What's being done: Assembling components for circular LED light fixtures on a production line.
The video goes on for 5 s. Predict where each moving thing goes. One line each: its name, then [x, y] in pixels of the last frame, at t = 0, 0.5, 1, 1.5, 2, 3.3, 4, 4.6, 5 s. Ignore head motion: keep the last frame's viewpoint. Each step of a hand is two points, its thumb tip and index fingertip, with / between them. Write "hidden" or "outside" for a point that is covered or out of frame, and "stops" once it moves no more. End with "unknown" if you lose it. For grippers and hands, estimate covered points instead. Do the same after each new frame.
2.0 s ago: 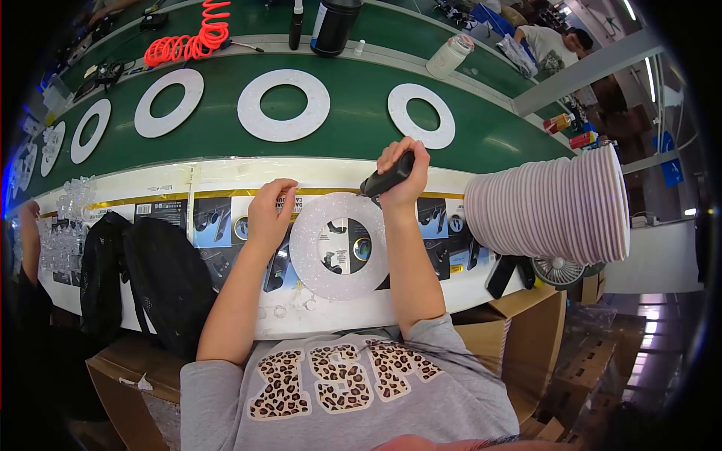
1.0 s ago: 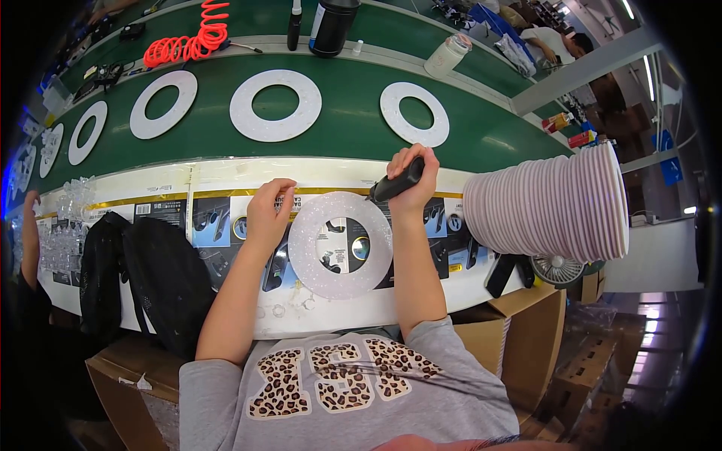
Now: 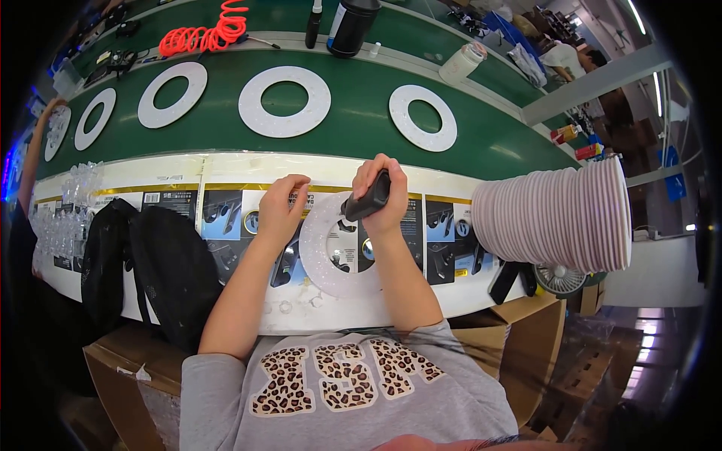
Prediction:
black glue bottle: [368, 200] [364, 202] [359, 205] [357, 205] [349, 189] [355, 181] [372, 175] [428, 188] [466, 247]
white plastic ring: [346, 245] [346, 245] [346, 245] [346, 245] [346, 245] [346, 245] [346, 245] [335, 235] [425, 115]

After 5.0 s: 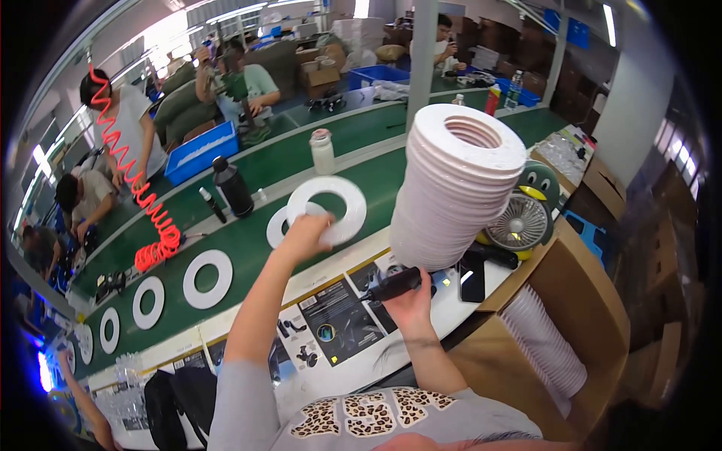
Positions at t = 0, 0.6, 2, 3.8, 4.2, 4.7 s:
black glue bottle: [394, 285] [400, 292] [392, 275] [328, 294] [337, 290] [338, 291]
white plastic ring: [327, 210] [356, 188] stops
white plastic ring: [470, 135] [476, 136] [302, 330] [302, 343] stops
left hand: [328, 252]/[330, 224] [470, 162]/[466, 112] [313, 366]/[320, 335] [250, 319]/[250, 314] stops
right hand: [421, 268]/[403, 268] [428, 274]/[409, 271] [418, 256]/[402, 258] [335, 259]/[325, 279] [346, 254]/[337, 275] [346, 255]/[338, 276]

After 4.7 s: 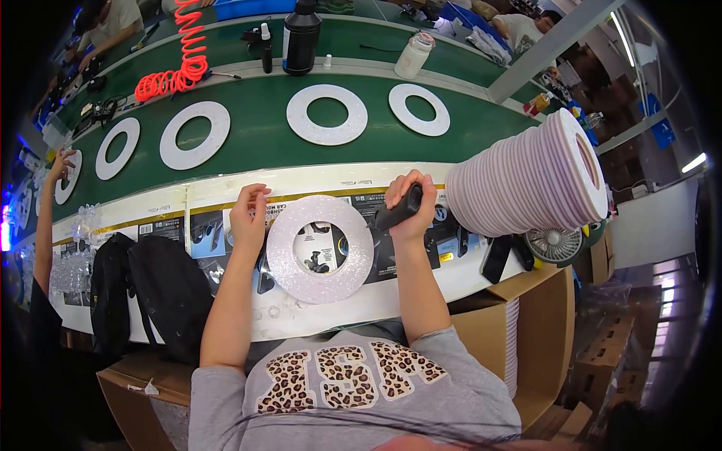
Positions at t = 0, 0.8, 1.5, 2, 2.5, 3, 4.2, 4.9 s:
black glue bottle: [399, 210] [403, 222] [392, 227] [383, 227] [389, 238] [381, 254] [369, 266] [387, 279]
right hand: [430, 177]/[407, 194] [435, 191]/[411, 208] [423, 191]/[398, 209] [412, 193]/[390, 212] [424, 203]/[395, 222] [410, 219]/[385, 241] [395, 231]/[374, 254] [417, 249]/[394, 270]

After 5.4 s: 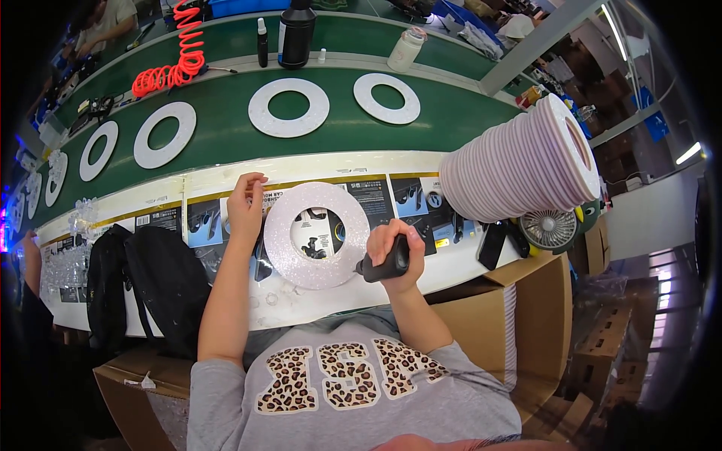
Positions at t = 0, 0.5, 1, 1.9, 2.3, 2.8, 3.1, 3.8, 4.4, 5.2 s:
black glue bottle: [385, 260] [395, 255] [393, 255] [343, 258] [342, 258] [345, 264] [337, 273] [335, 273] [315, 264] [300, 261]
right hand: [414, 228]/[392, 250] [427, 226]/[402, 244] [424, 227]/[398, 245] [368, 222]/[345, 246] [367, 221]/[346, 245] [369, 229]/[349, 253] [358, 236]/[341, 263] [356, 236]/[338, 263] [334, 222]/[318, 250] [313, 218]/[301, 248]

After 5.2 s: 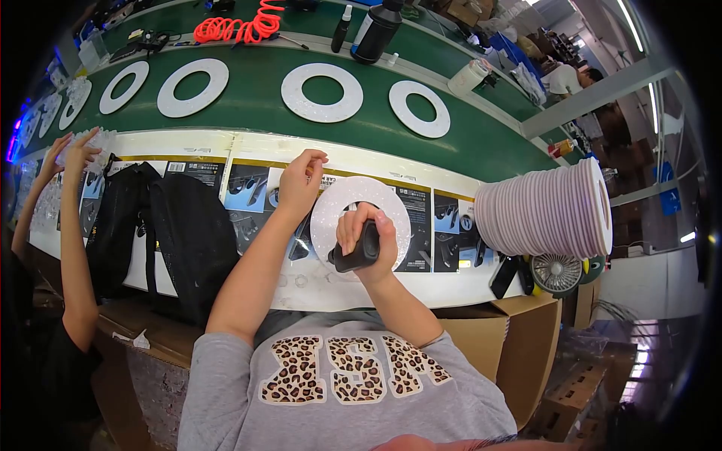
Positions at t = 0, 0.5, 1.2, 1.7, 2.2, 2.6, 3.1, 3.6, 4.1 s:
black glue bottle: [357, 249] [368, 231] [371, 227] [420, 211] [468, 236] [483, 260] [447, 215] [415, 188] [415, 186]
white plastic ring: [360, 227] [360, 227] [360, 227] [360, 227] [391, 205] [503, 135] stops
left hand: [320, 161]/[323, 156] [319, 162]/[322, 157] [315, 157]/[319, 150] [345, 281]/[342, 261] [380, 259]/[400, 237] [475, 157]/[498, 145] [462, 165]/[463, 168] [436, 146]/[439, 169] [430, 143]/[431, 166]
right hand: [382, 212]/[358, 237] [399, 195]/[375, 218] [403, 191]/[379, 212] [457, 190]/[439, 197] [498, 232]/[489, 229] [513, 258]/[505, 253] [483, 197]/[465, 201] [444, 161]/[420, 154] [443, 162]/[422, 146]

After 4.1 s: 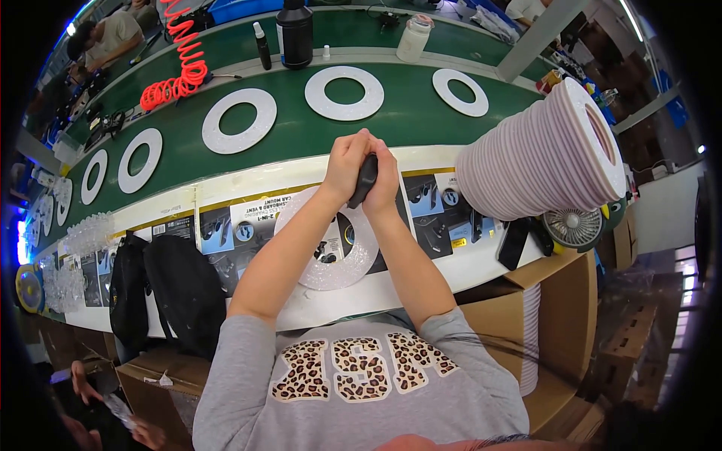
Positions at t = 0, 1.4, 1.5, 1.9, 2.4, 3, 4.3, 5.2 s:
black glue bottle: [364, 180] [367, 164] [365, 164] [338, 158] [335, 158] [334, 157] [331, 172] [305, 187]
left hand: [365, 130]/[377, 152] [369, 119]/[381, 136] [366, 117]/[380, 135] [342, 104]/[367, 125] [333, 111]/[352, 130] [333, 111]/[350, 128] [327, 123]/[344, 140] [299, 140]/[317, 155]
right hand: [385, 144]/[361, 135] [386, 127]/[364, 128] [386, 125]/[365, 136] [351, 120]/[331, 123] [347, 122]/[325, 114] [349, 122]/[328, 129] [342, 134]/[319, 137] [314, 148]/[289, 156]

